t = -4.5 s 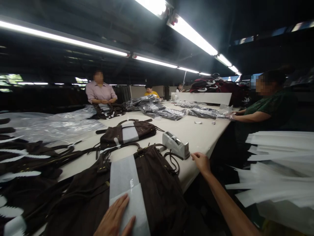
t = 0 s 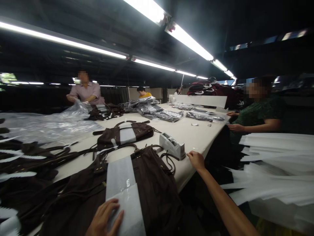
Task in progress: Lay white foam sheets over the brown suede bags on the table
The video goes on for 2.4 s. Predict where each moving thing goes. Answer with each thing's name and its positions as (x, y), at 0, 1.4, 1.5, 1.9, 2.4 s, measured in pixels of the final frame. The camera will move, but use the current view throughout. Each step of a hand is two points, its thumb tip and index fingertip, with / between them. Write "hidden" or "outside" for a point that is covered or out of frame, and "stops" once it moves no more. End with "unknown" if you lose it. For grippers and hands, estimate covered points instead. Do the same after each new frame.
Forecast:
white foam sheet: (123, 193) (129, 218) (129, 218) (129, 219) (125, 218)
piece of clear tape: (186, 154) (113, 204) (112, 205) (113, 205) (114, 207)
left hand: (122, 214)/(120, 208) (111, 221)/(119, 213) (111, 221)/(119, 216) (112, 219)/(118, 218) (111, 220)/(115, 221)
right hand: (188, 154)/(189, 158) (117, 198)/(118, 192) (115, 199)/(118, 192) (117, 199)/(118, 199) (121, 223)/(125, 220)

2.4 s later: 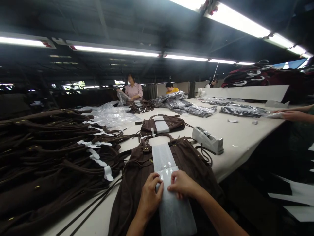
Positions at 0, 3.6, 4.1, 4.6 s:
right hand: (168, 188)/(171, 187) (183, 161)/(180, 157) (171, 150)/(170, 151) (164, 167)/(159, 168)

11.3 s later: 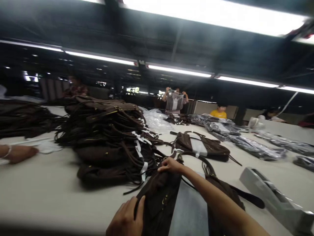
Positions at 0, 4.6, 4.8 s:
brown suede bag: (189, 203) (209, 194) (210, 193)
left hand: (139, 201)/(138, 205) (186, 181)/(184, 172) (216, 187)/(210, 182)
right hand: (156, 171)/(165, 171) (268, 228)/(260, 219) (262, 217)/(258, 214)

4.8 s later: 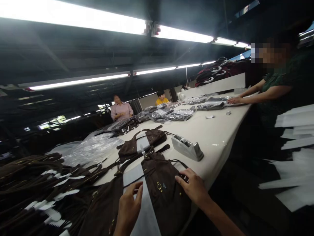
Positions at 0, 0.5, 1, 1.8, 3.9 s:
brown suede bag: (140, 197) (140, 191) (139, 191) (146, 192) (138, 191)
left hand: (142, 186)/(142, 183) (150, 170)/(154, 175) (159, 173)/(157, 174) (158, 169)/(158, 167) (163, 193)/(159, 179)
right hand: (177, 176)/(178, 174) (162, 193)/(160, 196) unknown

